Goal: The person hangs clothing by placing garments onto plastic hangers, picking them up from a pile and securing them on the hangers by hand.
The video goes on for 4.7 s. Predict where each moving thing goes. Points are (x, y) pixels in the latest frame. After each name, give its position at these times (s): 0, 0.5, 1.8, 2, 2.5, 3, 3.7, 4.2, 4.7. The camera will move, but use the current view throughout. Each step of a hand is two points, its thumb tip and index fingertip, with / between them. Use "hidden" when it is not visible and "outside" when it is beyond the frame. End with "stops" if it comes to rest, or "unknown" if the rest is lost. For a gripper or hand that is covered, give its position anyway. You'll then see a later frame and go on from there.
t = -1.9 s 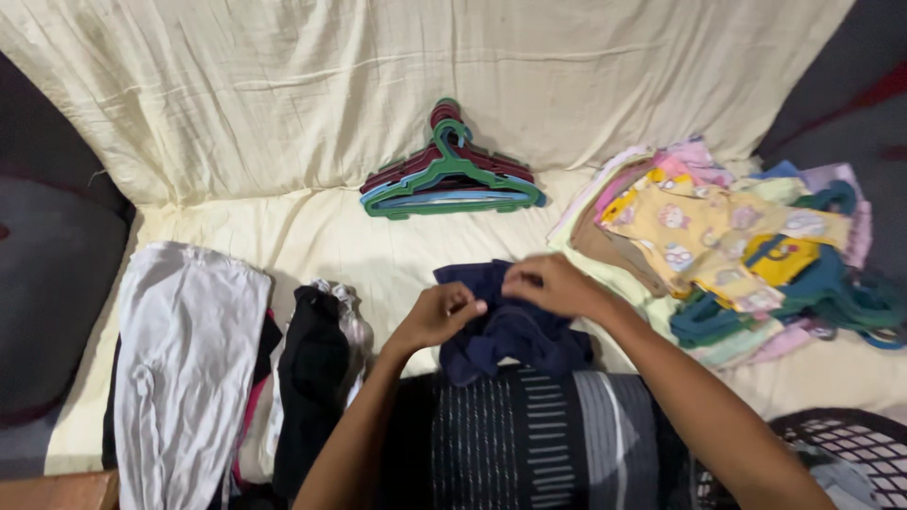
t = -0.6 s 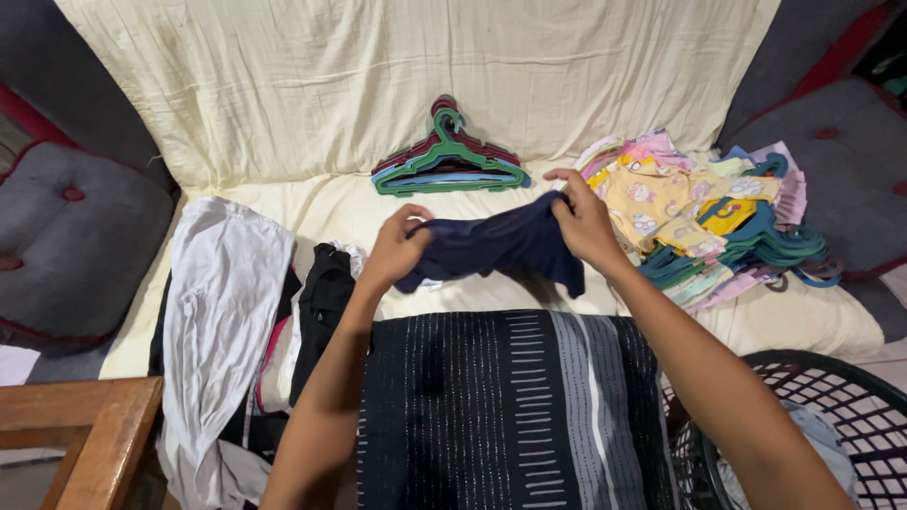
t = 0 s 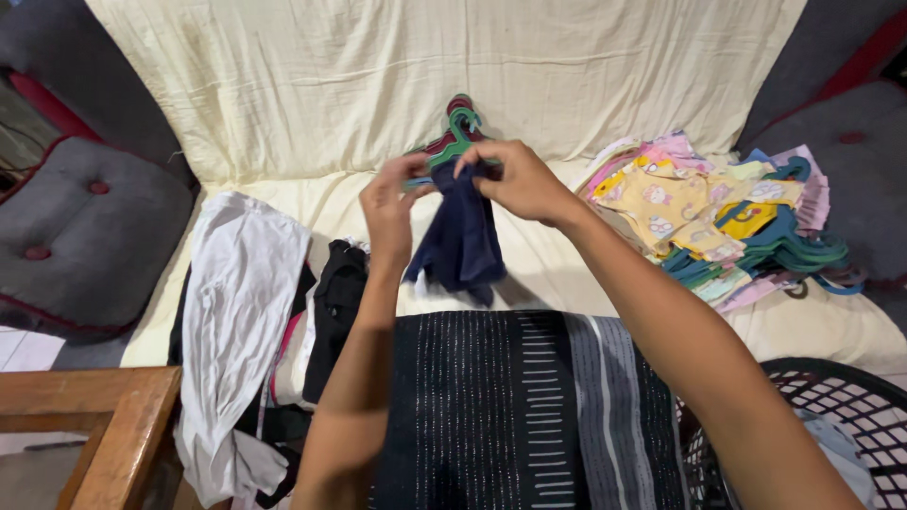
navy blue shorts: (459, 238) (395, 214) (311, 276) (306, 276) (337, 306) stops
yellow printed sleeveless top: (680, 207) (680, 207) (680, 207) (680, 207) (680, 207) (680, 207) (680, 207) (667, 169) (538, 182)
blue plastic hanger: (772, 220) (772, 220) (772, 220) (772, 220) (772, 220) (772, 220) (772, 220) (725, 155) (549, 156)
left hand: (421, 174)/(425, 158) (392, 276)/(361, 214) (354, 310)/(322, 288) (350, 310)/(320, 283) (405, 263)/(389, 232) (569, 273)/(570, 244) (663, 262)/(666, 262) (656, 254)/(656, 245) (579, 175)/(542, 141)
right hand: (471, 185)/(458, 179) (426, 152)/(403, 132) (323, 293)/(314, 276) (326, 293)/(314, 273) (394, 251)/(394, 226) (567, 248)/(569, 238) (715, 271)/(720, 258) (668, 208)/(675, 206) (605, 210)/(603, 185)

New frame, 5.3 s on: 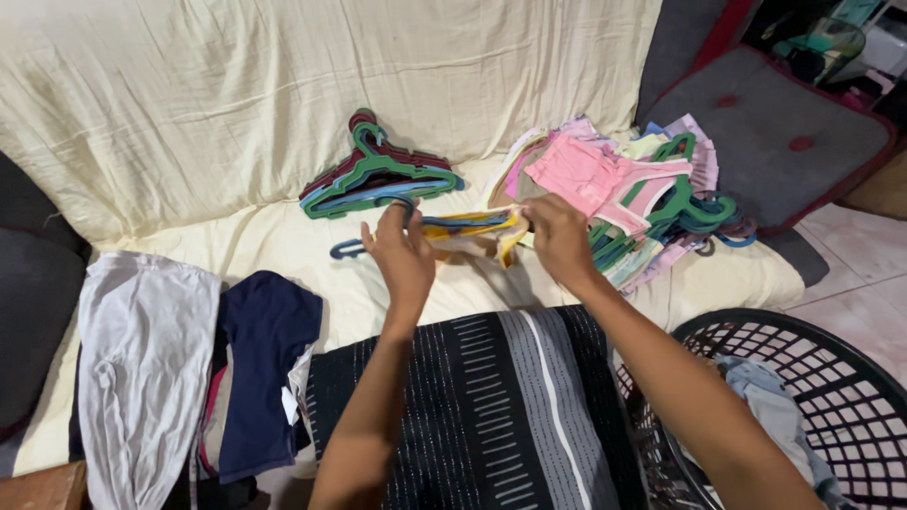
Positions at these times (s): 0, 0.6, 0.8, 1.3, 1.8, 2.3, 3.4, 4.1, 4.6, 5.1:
yellow printed sleeveless top: (471, 238) (479, 249) (478, 247) (473, 265) (476, 272) (473, 270) (449, 294) stops
blue plastic hanger: (432, 227) (425, 227) (422, 227) (446, 221) (495, 219) (516, 200) (425, 182) (378, 160) (351, 175) (358, 176)
left hand: (418, 218)/(418, 206) (398, 221)/(403, 222) (395, 221)/(399, 225) (410, 219)/(415, 222) (454, 249)/(451, 234) (423, 245)/(429, 230) (333, 230)/(331, 224) (311, 226)/(321, 220) (418, 234)/(424, 229) (309, 239)/(284, 223)
right hand: (533, 214)/(521, 205) (542, 210)/(539, 207) (543, 206)/(543, 203) (523, 233)/(521, 231) (544, 219)/(535, 222) (570, 207)/(562, 210) (499, 198)/(501, 198) (468, 151)/(441, 154) (397, 188)/(391, 198) (414, 185)/(414, 179)

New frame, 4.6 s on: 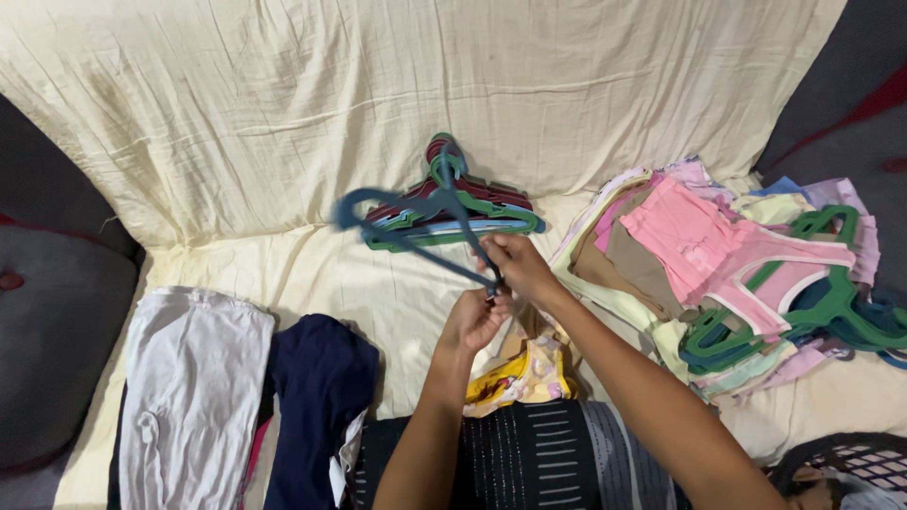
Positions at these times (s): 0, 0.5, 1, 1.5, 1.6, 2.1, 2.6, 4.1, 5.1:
yellow printed sleeveless top: (527, 373) (527, 373) (527, 373) (527, 373) (527, 373) (524, 363) (540, 352) (267, 504) (246, 500)
blue plastic hanger: (432, 220) (439, 219) (449, 212) stops
left hand: (497, 287)/(505, 284) (374, 276)/(349, 255) (383, 255)/(373, 235) (407, 254)/(390, 229) (428, 254)/(417, 233) (484, 415)/(468, 391) (501, 365)/(491, 317) (270, 336)/(243, 314) (342, 494)/(323, 401)
right hand: (485, 241)/(475, 251) (500, 232)/(501, 225) (510, 224)/(502, 216) (517, 228)/(521, 219) (522, 239)/(522, 234) (545, 371)/(545, 349) (540, 303)/(553, 291) (332, 346)/(304, 307) (364, 397)/(347, 368)

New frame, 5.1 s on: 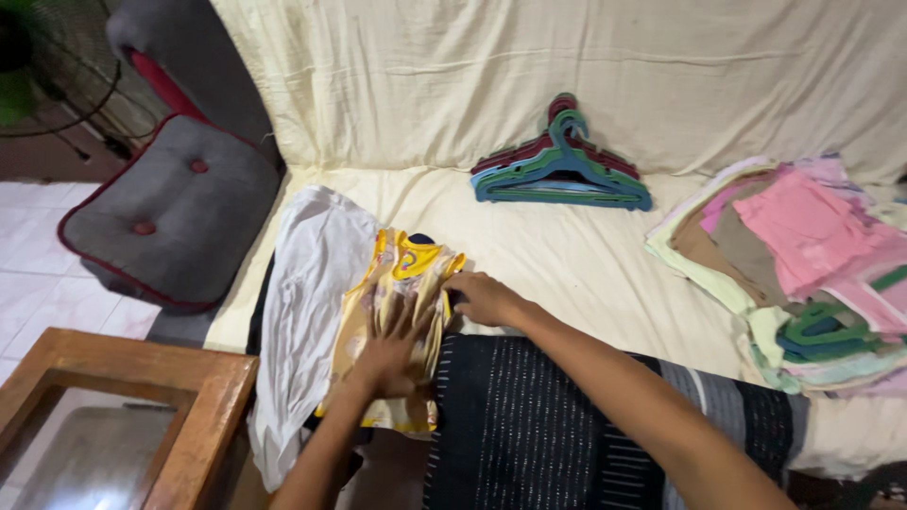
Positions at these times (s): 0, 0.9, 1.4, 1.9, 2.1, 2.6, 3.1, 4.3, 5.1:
yellow printed sleeveless top: (397, 326) (369, 328) stops
light pink tank top: (822, 238) (822, 238) (822, 238) (810, 238) (802, 237) (693, 288) (638, 348) (642, 332) (631, 326)
green plastic hanger: (857, 319) (857, 319) (857, 319) outside outside (760, 270) (668, 322) (639, 299) (720, 266)
left hand: (428, 386)/(426, 305) (722, 328)/(732, 275) (810, 345)/(811, 340) (821, 352)/(825, 343) (850, 369)/(867, 352) (663, 264)/(675, 226) (595, 307)/(601, 308) (580, 300)/(588, 287) (542, 293)/(544, 285)
right hand: (457, 314)/(445, 288) (785, 320)/(782, 297) (901, 369)/(905, 368) (880, 318)/(889, 318) (891, 306)/(894, 300) (851, 331)/(855, 314) (756, 355)/(747, 337) (778, 338)/(770, 320) (879, 334)/(871, 328)

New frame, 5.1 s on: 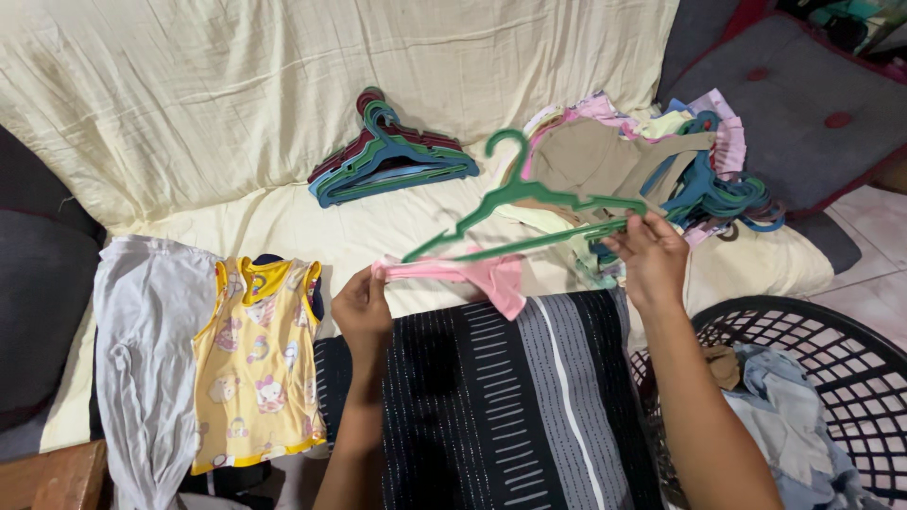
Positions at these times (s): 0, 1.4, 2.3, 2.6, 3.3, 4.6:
light pink tank top: (479, 275) (457, 282) (457, 282) (456, 290) (374, 223) (198, 392)
green plastic hanger: (517, 201) (407, 163) (378, 158) (379, 148) stops
left hand: (380, 269)/(383, 262) (350, 201)/(358, 193) (345, 200)/(339, 184) (403, 261)/(403, 253) (317, 188)/(308, 181) (187, 391)/(168, 353)
right hand: (632, 219)/(627, 216) (480, 180)/(475, 152) (439, 185)/(438, 177) (405, 288)/(403, 282) (403, 208)/(391, 192) (171, 307)/(178, 311)

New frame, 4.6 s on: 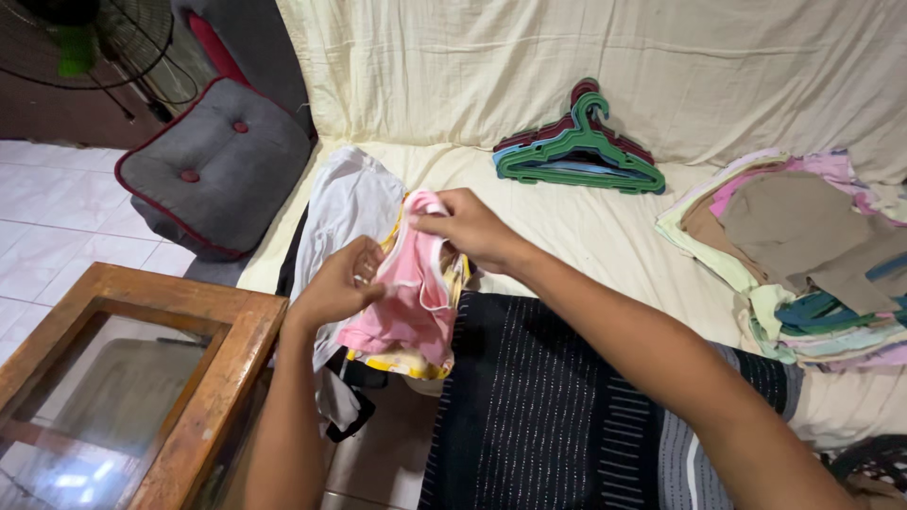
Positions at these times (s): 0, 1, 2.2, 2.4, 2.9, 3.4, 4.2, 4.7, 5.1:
light pink tank top: (408, 295) (355, 305) (476, 254) stops
beige tank top: (808, 234) (808, 234) (808, 234) (808, 234) (808, 234) (788, 222) (642, 276) (627, 285) (620, 283)
blue plastic hanger: (857, 300) (857, 300) (857, 300) (857, 300) (857, 300) (864, 178) (653, 273) (630, 294) (610, 304)
left hand: (386, 292)/(382, 257) (317, 201)/(308, 189) (697, 254)/(706, 235) (788, 296)/(804, 282) (810, 328)/(808, 318) (804, 316)/(811, 309) (582, 260)/(574, 261) (542, 277)/(538, 277) (511, 280)/(517, 284)
right hand: (412, 220)/(410, 226) (399, 232)/(400, 233) (708, 261)/(704, 253) (801, 295)/(799, 291) (887, 336)/(878, 330) (823, 262)/(831, 256) (715, 307)/(712, 295) (709, 320)/(699, 301) (701, 326)/(697, 310)

